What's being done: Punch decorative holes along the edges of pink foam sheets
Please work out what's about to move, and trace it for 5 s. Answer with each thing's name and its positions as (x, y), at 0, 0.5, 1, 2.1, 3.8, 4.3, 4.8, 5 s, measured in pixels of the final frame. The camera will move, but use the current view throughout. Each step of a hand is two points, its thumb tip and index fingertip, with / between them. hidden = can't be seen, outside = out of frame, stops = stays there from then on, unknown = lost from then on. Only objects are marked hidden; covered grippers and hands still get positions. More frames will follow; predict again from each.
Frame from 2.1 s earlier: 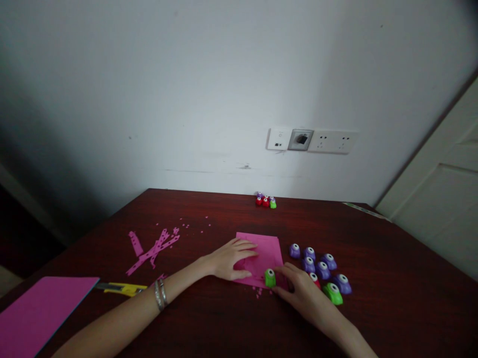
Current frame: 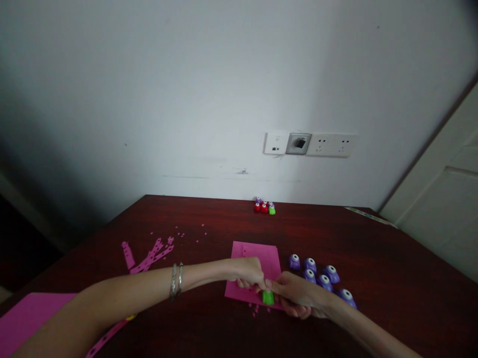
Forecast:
small pink foam sheet with punched edges: (261, 261) (261, 261) (261, 261) (259, 272) stops
left hand: (268, 295)/(257, 291) (265, 295)/(258, 291) (276, 297)/(257, 294) (253, 301)/(265, 275) (247, 210)/(246, 205) (260, 211)/(255, 209) (259, 208)/(256, 208) (256, 206)/(253, 207)
right hand: (263, 280)/(285, 309) (263, 283)/(284, 309) (266, 281)/(278, 296) (265, 303)/(268, 305) (287, 321)/(294, 344) unknown

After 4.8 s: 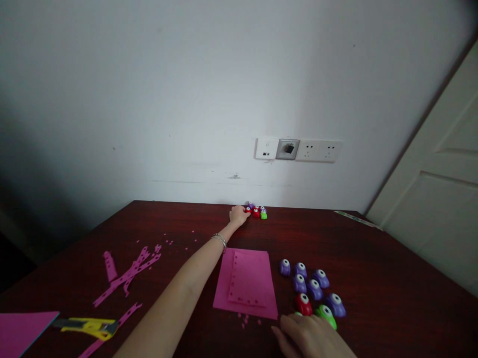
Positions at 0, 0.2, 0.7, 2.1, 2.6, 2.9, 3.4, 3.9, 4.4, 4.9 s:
red craft punch: (247, 211) (243, 210) (247, 228) (255, 295) (271, 313) (271, 312) (272, 312) (273, 312) (274, 310) (273, 306)
small pink foam sheet with punched edges: (249, 278) (249, 278) (249, 278) (244, 288) (250, 280) stops
left hand: (251, 213)/(248, 213) (248, 211)/(245, 212) (249, 231)/(248, 227) (249, 292)/(261, 277) (247, 299)/(253, 293) (244, 307)/(251, 294) (244, 308)/(253, 293) (248, 310)/(255, 291) (247, 302)/(247, 302) (246, 302)/(247, 303)
right hand: (279, 326)/(285, 343) (278, 322)/(284, 343) (277, 311)/(275, 328) (256, 295)/(260, 302) (269, 317)/(274, 318) (272, 316)/(271, 309) (270, 315)/(277, 319) (271, 316)/(278, 318) (272, 314)/(277, 315) (271, 310)/(276, 312)

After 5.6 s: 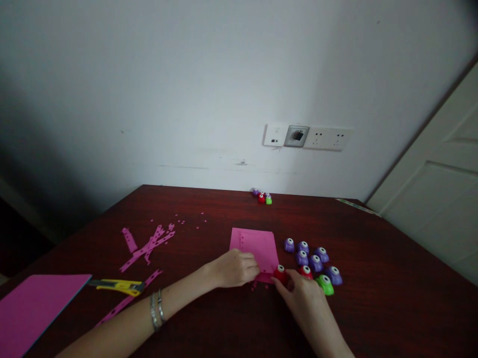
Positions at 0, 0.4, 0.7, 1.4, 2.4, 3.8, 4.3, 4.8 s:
red craft punch: (280, 273) (274, 275) (274, 277) (273, 277) stops
left hand: (256, 273)/(254, 275) (260, 273)/(259, 274) (253, 272)/(259, 246) (253, 275)/(260, 249) (258, 241)/(257, 239) (284, 277)/(261, 283) (281, 278)/(264, 282) (259, 262)/(258, 254)

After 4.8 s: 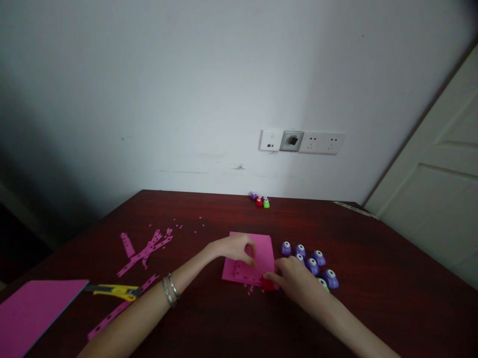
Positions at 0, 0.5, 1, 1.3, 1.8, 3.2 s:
red craft punch: (267, 283) (268, 280) (270, 283) (270, 279) (273, 266) (273, 270)
small pink foam sheet with punched edges: (252, 259) (253, 259) (254, 257) (255, 255) (255, 250) (252, 231)
left hand: (255, 266)/(255, 258) (252, 275)/(254, 260) (253, 276)/(254, 261) (252, 272)/(254, 260) (240, 227)/(236, 231) (243, 237)/(240, 237)
right hand: (268, 273)/(279, 284) (267, 277)/(277, 287) (268, 283)/(273, 292) (269, 279)/(275, 288) (272, 269)/(278, 277) (274, 272)/(280, 283)

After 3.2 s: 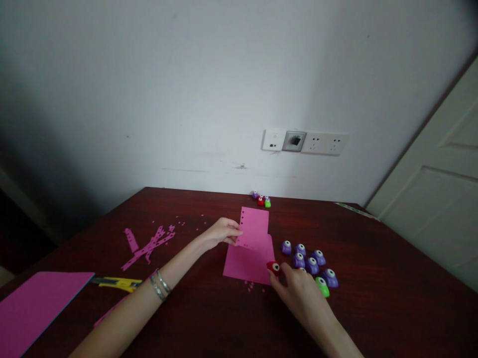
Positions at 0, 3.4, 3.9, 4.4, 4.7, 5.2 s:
red craft punch: (273, 267) hidden hidden (328, 305) stops
purple craft punch: (255, 195) (255, 196) (254, 196) (252, 194) (262, 219) (267, 237)
small pink foam sheet with punched edges: (253, 230) (249, 258) stops
left hand: (244, 234)/(241, 235) (257, 197)/(253, 197) (256, 197)/(253, 198) (253, 196)/(250, 196) (260, 225)/(261, 219) (266, 246)/(268, 240)

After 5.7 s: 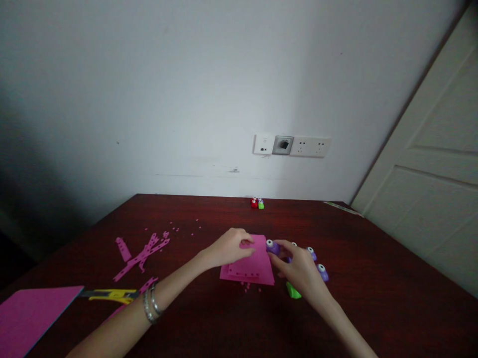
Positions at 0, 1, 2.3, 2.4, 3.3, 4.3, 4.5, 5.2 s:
purple craft punch: (272, 248) (274, 268) (264, 276) (263, 276) (267, 268) (267, 269) (267, 270) (258, 272)
small pink foam sheet with punched edges: (245, 263) (246, 254) (262, 257) (262, 257) (260, 245) (260, 249) (261, 250) (261, 259)
left hand: (256, 250)/(257, 248) (248, 274)/(247, 278) (249, 250)/(248, 242) (251, 252)/(250, 245) (246, 242)/(241, 243) (246, 245)/(247, 239) (247, 245)/(247, 239) (247, 250)/(246, 252)
right hand: (272, 253)/(270, 246) (272, 272)/(275, 273) (264, 281)/(264, 283) (264, 281)/(265, 285) (265, 273)/(268, 269) (264, 274)/(268, 275) (264, 274)/(268, 276) (257, 277)/(264, 282)

